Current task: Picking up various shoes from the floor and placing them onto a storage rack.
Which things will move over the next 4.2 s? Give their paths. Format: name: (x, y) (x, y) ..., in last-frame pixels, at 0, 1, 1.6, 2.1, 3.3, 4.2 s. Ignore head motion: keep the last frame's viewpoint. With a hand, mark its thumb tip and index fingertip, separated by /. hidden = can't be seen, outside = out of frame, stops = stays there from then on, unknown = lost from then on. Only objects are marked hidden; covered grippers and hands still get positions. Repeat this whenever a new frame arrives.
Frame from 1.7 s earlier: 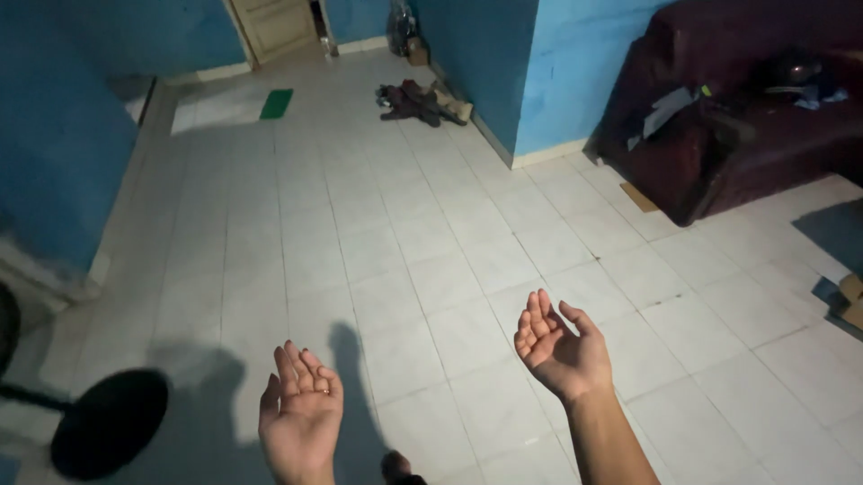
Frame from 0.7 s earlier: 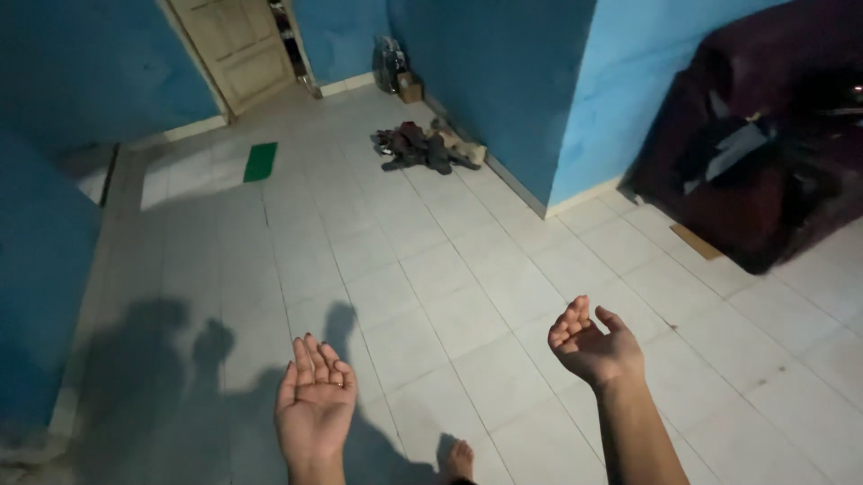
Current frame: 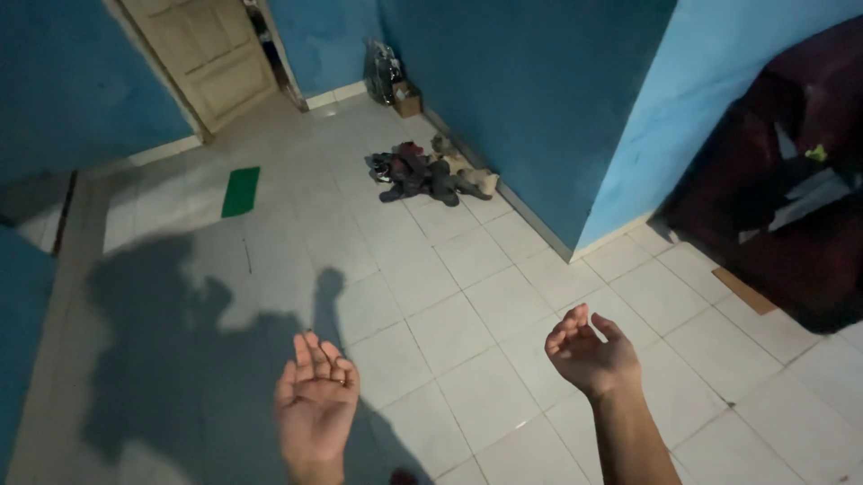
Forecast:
left hand: (289, 363)/(297, 339) (312, 180)/(324, 170) (345, 100)/(350, 94) (392, 76)/(398, 76) (444, 157)/(451, 162) (469, 180)/(475, 184)
right hand: (593, 322)/(584, 311) (501, 174)/(494, 166) (510, 114)/(505, 109) (502, 92)/(499, 87) (504, 148)/(503, 147) (519, 213)/(530, 203)

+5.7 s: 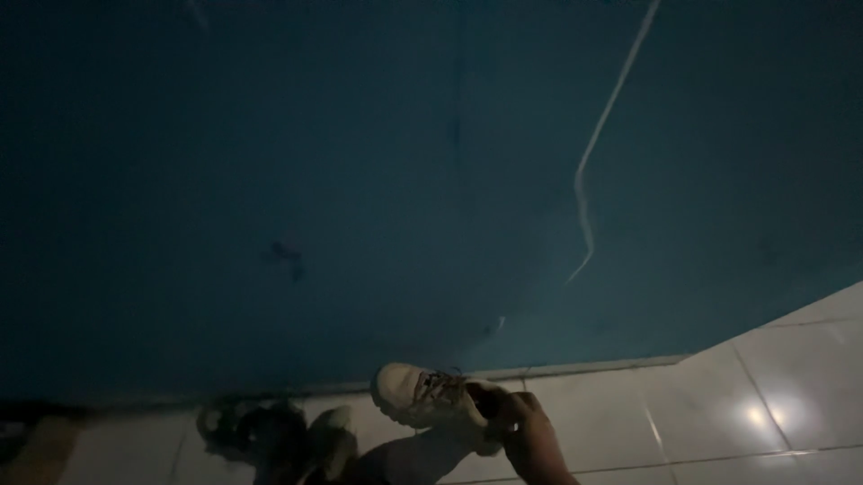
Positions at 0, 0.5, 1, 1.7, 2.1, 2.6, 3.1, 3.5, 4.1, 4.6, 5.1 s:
beige lace-up sneaker: (431, 401) (428, 405) (569, 403) hidden hidden hidden hidden hidden hidden hidden hidden
right hand: (496, 426)/(500, 392) (535, 422)/(539, 389) outside/(726, 444) unknown

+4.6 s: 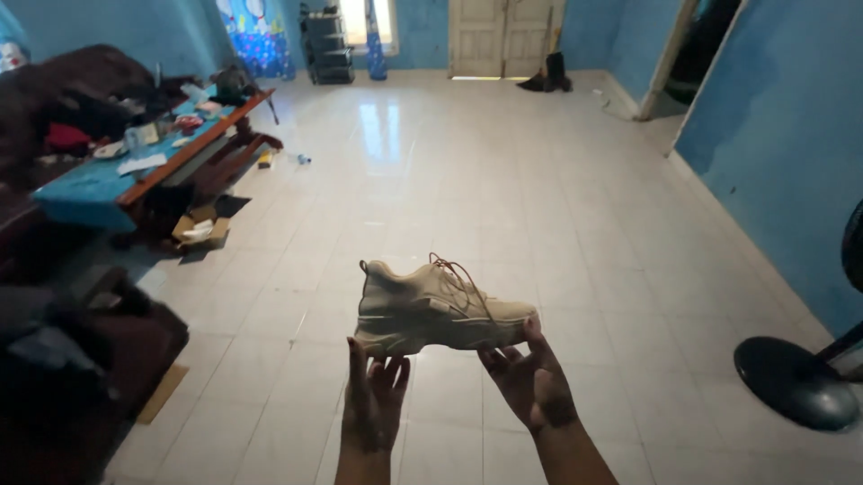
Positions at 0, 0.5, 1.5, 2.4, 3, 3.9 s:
beige lace-up sneaker: (437, 311) (420, 237) (483, 165) (507, 119) (510, 90) (507, 67)
left hand: (347, 345)/(375, 339) (346, 261)/(368, 255) (433, 178)/(447, 185) (468, 125)/(473, 133) (475, 96)/(480, 104) (482, 73)/(483, 81)
right hand: (528, 320)/(514, 309) (502, 247)/(493, 242) (534, 163)/(528, 172) (544, 118)/(540, 130) (542, 88)/(539, 99) (535, 62)/(531, 73)

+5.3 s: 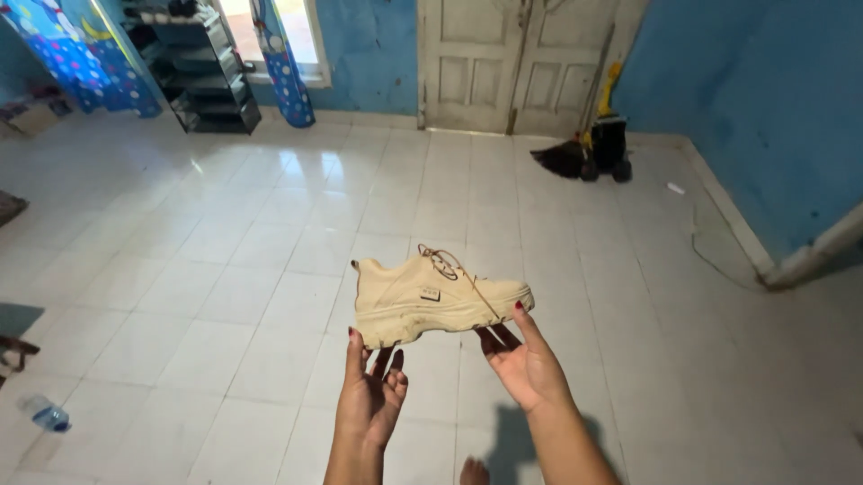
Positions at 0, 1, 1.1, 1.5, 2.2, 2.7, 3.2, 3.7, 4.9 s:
beige lace-up sneaker: (434, 300) (387, 174) (378, 165) (343, 141) (288, 91) (244, 72) (221, 54) (205, 43) (185, 60)
left hand: (352, 337)/(373, 339) (326, 198)/(341, 195) (317, 189)/(332, 189) (273, 145)/(310, 165) (229, 94)/(276, 118) (206, 82)/(234, 103) (191, 62)/(204, 80) (186, 54)/(187, 72) (175, 70)/(185, 93)
right hand: (519, 310)/(502, 303) (448, 165)/(436, 168) (436, 152)/(426, 155) (385, 114)/(379, 116) (321, 60)/(310, 70) (268, 42)/(254, 54) (243, 27)/(230, 39) (244, 39)/(233, 44) (221, 46)/(209, 55)

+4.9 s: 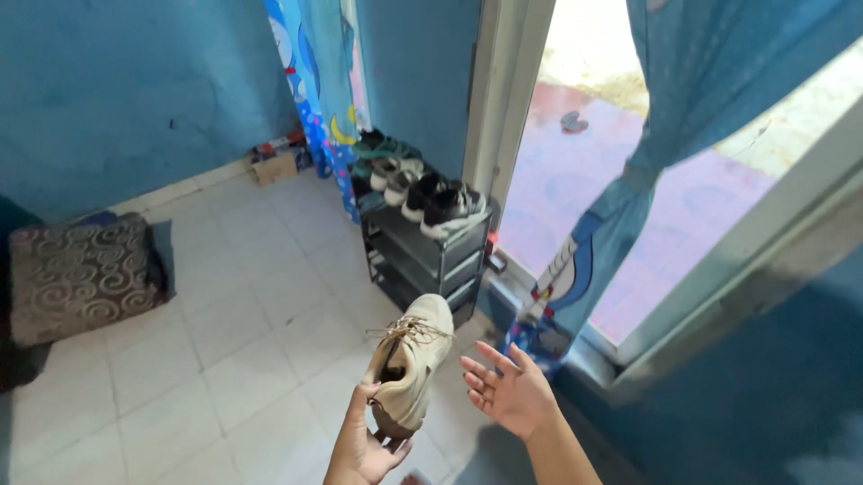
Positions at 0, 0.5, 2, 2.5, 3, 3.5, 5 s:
beige lace-up sneaker: (410, 361) (383, 328) (375, 315) (378, 339) (375, 334) (362, 207) (362, 207)
left hand: (368, 388)/(376, 391) (366, 369)/(335, 410) (395, 373)/(366, 394) (411, 380)/(372, 395) (402, 379)/(375, 400) (353, 377)/(357, 373) (269, 388)/(290, 375)
right hand: (512, 347)/(476, 345) (509, 336)/(482, 336) (496, 319)/(482, 324) (488, 337)/(476, 343) (480, 330)/(468, 336) (475, 324)/(463, 326) (424, 303)/(414, 303)

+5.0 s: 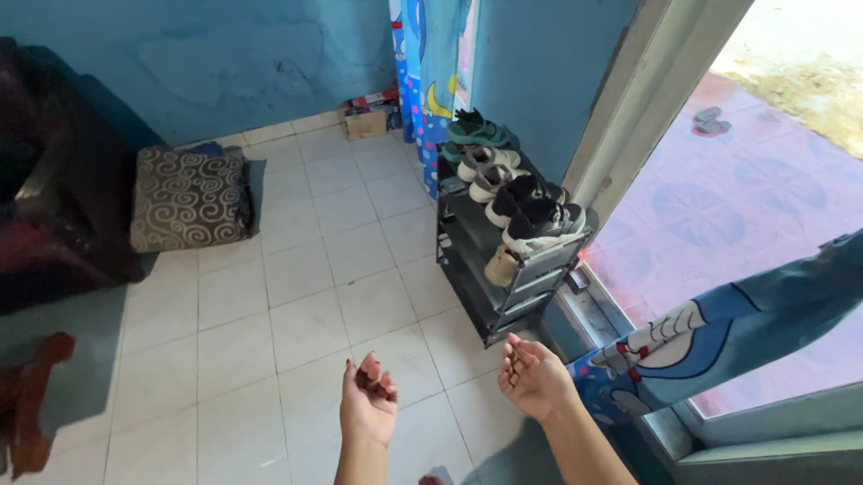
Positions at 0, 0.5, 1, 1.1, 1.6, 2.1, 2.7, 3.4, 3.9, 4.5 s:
left hand: (349, 362)/(370, 356) (296, 385)/(301, 369) (244, 470)/(241, 448) outside/(231, 471) outside outside outside outside outside outside
right hand: (521, 343)/(510, 338) (467, 301)/(459, 300) (412, 316)/(407, 304) (405, 318)/(400, 308) (335, 361)/(326, 359) (265, 442)/(264, 435) outside outside outside outside

